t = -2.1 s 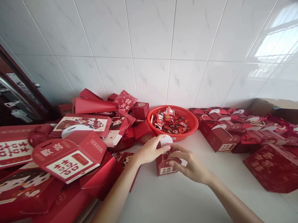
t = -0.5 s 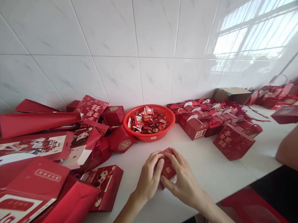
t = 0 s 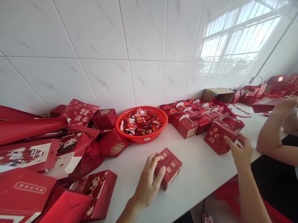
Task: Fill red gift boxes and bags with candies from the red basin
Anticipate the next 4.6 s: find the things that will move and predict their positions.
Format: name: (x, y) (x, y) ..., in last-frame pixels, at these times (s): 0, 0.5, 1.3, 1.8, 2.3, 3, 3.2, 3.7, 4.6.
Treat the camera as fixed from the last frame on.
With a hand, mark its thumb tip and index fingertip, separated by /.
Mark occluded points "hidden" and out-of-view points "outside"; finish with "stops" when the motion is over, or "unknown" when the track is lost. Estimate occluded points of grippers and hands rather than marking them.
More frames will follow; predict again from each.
small red gift box with white label: (169, 168) (169, 168) (199, 144) (209, 135) stops
red gift bag with gold lettering and flowers: (220, 138) (244, 140) (246, 139) (246, 139) (246, 139) (246, 139) (246, 139) (246, 139) hidden
red and cream cartoon couple gift box: (96, 193) (96, 193) (96, 193) (96, 193) (96, 193) (103, 183) (129, 181) (144, 172) (137, 168)
left hand: (162, 166)/(164, 158) (163, 166)/(165, 158) (161, 164)/(164, 156) (163, 167)/(166, 162) (162, 171)/(166, 166) (111, 195)/(118, 189) (109, 190)/(113, 181) (120, 159)/(127, 154) (131, 147)/(133, 147)
right hand: (225, 135)/(233, 133) (256, 135)/(257, 134) (196, 147)/(200, 135) (205, 131)/(207, 125) (195, 128)/(200, 119) (108, 180)/(113, 179) (134, 168)/(136, 169) (156, 174)/(161, 174) (151, 123)/(151, 122)

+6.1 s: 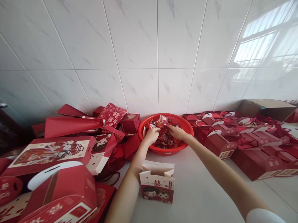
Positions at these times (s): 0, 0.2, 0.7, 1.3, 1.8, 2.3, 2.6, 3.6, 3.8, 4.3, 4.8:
left hand: (158, 133)/(162, 130) (157, 131)/(161, 125) (155, 127)/(157, 124) (153, 125)/(153, 123) (149, 122)/(151, 123) (149, 123)/(151, 123) (151, 122)/(153, 123) (153, 124)/(155, 125) stops
right hand: (171, 131)/(166, 128) (171, 129)/(167, 126) (168, 134)/(164, 136) (158, 147)/(154, 145) (162, 137)/(157, 135) (167, 122)/(168, 127) (172, 148)/(173, 144) (169, 145)/(166, 140) (169, 138)/(167, 138) (163, 132)/(166, 136) (164, 136)/(163, 134)

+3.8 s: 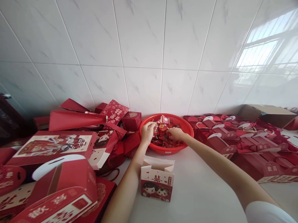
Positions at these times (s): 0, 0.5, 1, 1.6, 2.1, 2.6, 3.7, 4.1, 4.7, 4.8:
right hand: (170, 138)/(167, 138) (164, 132)/(167, 136) (164, 136)/(163, 134) (164, 138)/(161, 128) (163, 123)/(165, 131) (170, 122)/(170, 125) (172, 142)/(175, 137) (171, 137)/(175, 138) (170, 146)/(167, 140) (169, 146)/(167, 141)

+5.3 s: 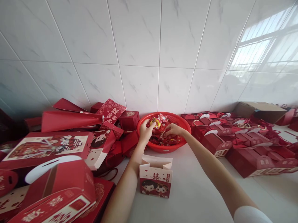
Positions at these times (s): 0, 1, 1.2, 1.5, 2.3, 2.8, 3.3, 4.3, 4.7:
red and cream cartoon couple gift box: (156, 179) (156, 179) (156, 179) (156, 179) (156, 179) (156, 179) (156, 179) (157, 163) (158, 167)
handful of red and yellow wrapped candies: (155, 123) (155, 123) (155, 123) (156, 123) (156, 123) (156, 120) (169, 134) (167, 143) (159, 151)
left hand: (155, 122)/(154, 121) (155, 122)/(154, 120) (156, 122)/(154, 120) (157, 122)/(156, 120) (157, 122)/(155, 120) (159, 120)/(156, 117) (157, 144)/(153, 144) (152, 161)/(162, 149) (151, 165)/(159, 152)
right hand: (163, 137)/(166, 136) (163, 143)/(170, 140) (164, 146)/(168, 141) (165, 141)/(163, 137) (166, 124)/(167, 122) (166, 121)/(168, 119) (177, 130)/(179, 124) (175, 138)/(172, 137) (165, 145)/(160, 149)

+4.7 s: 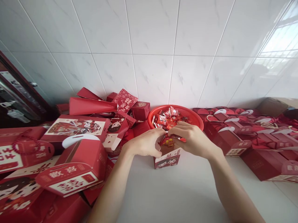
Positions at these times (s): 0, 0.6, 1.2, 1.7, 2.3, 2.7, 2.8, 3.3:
red and cream cartoon couple gift box: (167, 156) (166, 157) (167, 156) (167, 156) (172, 154) stops
handful of red and yellow wrapped candies: (169, 141) (174, 136) (171, 136) (166, 146) hidden hidden hidden hidden
left hand: (160, 153)/(169, 142) (160, 152)/(171, 137) (160, 150)/(167, 141) (160, 150)/(166, 143) (169, 148)/(179, 131) (165, 142)/(167, 144) (170, 147)/(167, 145) (171, 142)/(167, 142)
right hand: (175, 135)/(170, 139) (171, 140)/(167, 137) (165, 139)/(164, 137) (163, 136)/(166, 139) (181, 142)/(178, 137) (184, 141)/(180, 139) (183, 141)/(181, 139) (183, 144)/(181, 144)

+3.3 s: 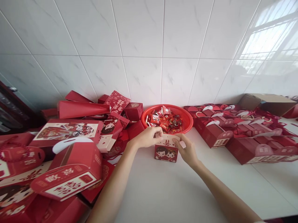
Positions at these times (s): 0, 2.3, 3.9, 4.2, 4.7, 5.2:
red and cream cartoon couple gift box: (166, 149) hidden (264, 169) stops
red gift box with rounded flaps and white label: (69, 169) hidden (164, 156) stops
left hand: (163, 138)/(160, 138) (120, 170)/(130, 175) (166, 154)/(170, 142) (160, 128)/(162, 127) (164, 136)/(163, 135) unknown

